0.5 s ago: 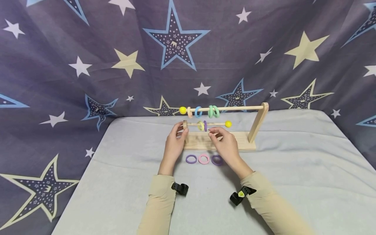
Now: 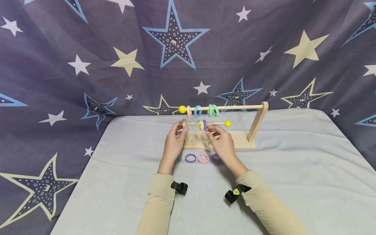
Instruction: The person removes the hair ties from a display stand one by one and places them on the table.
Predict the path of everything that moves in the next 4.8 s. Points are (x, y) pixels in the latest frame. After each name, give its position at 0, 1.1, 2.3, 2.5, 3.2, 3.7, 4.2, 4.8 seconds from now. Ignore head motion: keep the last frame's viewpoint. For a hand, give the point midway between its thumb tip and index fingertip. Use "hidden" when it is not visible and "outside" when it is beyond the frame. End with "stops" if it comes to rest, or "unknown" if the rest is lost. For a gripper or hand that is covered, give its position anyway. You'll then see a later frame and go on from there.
purple hair tie: (205, 125) (206, 125) (215, 124) (217, 125) (224, 124) (226, 124) (227, 124) (233, 125)
right hand: (203, 130) (202, 130) (211, 129) (213, 129) (220, 129) (222, 129) (224, 129) (227, 130)

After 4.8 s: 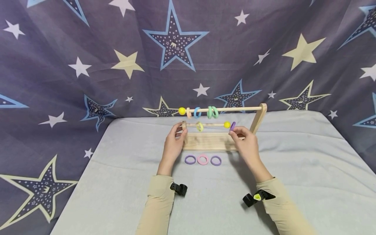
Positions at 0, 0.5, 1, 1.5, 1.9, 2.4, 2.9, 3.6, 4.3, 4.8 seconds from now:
purple hair tie: (233, 127) (234, 130) (237, 134) (237, 140) (235, 146) (231, 153) (230, 157) (229, 159) stops
right hand: (227, 131) (230, 135) (235, 140) (236, 144) (234, 150) (231, 156) (229, 160) (228, 164) (227, 162) (227, 155)

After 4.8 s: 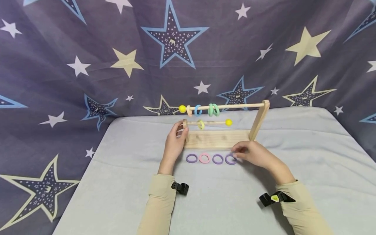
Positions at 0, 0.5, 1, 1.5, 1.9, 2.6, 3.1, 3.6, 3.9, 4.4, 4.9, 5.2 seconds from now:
yellow hair tie: (201, 124) (201, 124) (201, 124) (201, 124) (201, 124) (201, 125) (200, 124) (200, 125) (200, 124) (201, 124) (206, 124) (210, 124)
right hand: (229, 153) (225, 145) (217, 138) (208, 130) (203, 130) (199, 128) (197, 128) (194, 129) (195, 130) (197, 129) (202, 129) (206, 129)

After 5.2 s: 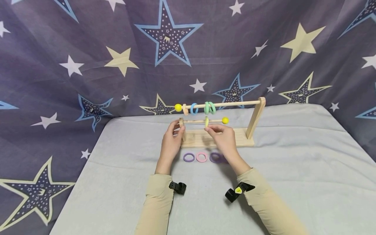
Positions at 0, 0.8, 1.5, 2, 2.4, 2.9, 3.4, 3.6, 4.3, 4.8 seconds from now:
yellow hair tie: (207, 122) (215, 122) (223, 121) (225, 121) (227, 121) (231, 121) (235, 124) (235, 127) (244, 136) (244, 145)
right hand: (203, 127) (211, 126) (218, 125) (221, 125) (223, 126) (227, 127) (232, 129) (234, 132) (243, 140) (244, 148)

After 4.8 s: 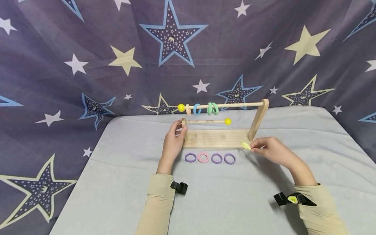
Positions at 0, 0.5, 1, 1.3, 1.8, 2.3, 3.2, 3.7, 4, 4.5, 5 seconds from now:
yellow hair tie: (246, 146) (244, 153) (244, 155) stops
right hand: (246, 149) (246, 155) (244, 158) (243, 159) (242, 160) (243, 156) (249, 137) (256, 127) (260, 123) (259, 119) (255, 118)

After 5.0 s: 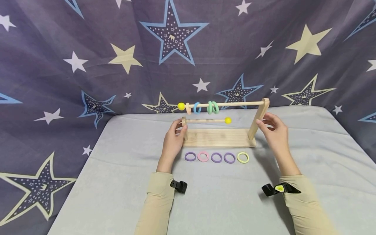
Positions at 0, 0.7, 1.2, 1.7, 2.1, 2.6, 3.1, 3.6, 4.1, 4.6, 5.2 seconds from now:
left hand: (181, 122) (181, 121) (181, 121) (181, 120) (178, 117) (180, 115) (185, 114) (184, 113) (183, 112) (180, 109) (180, 110)

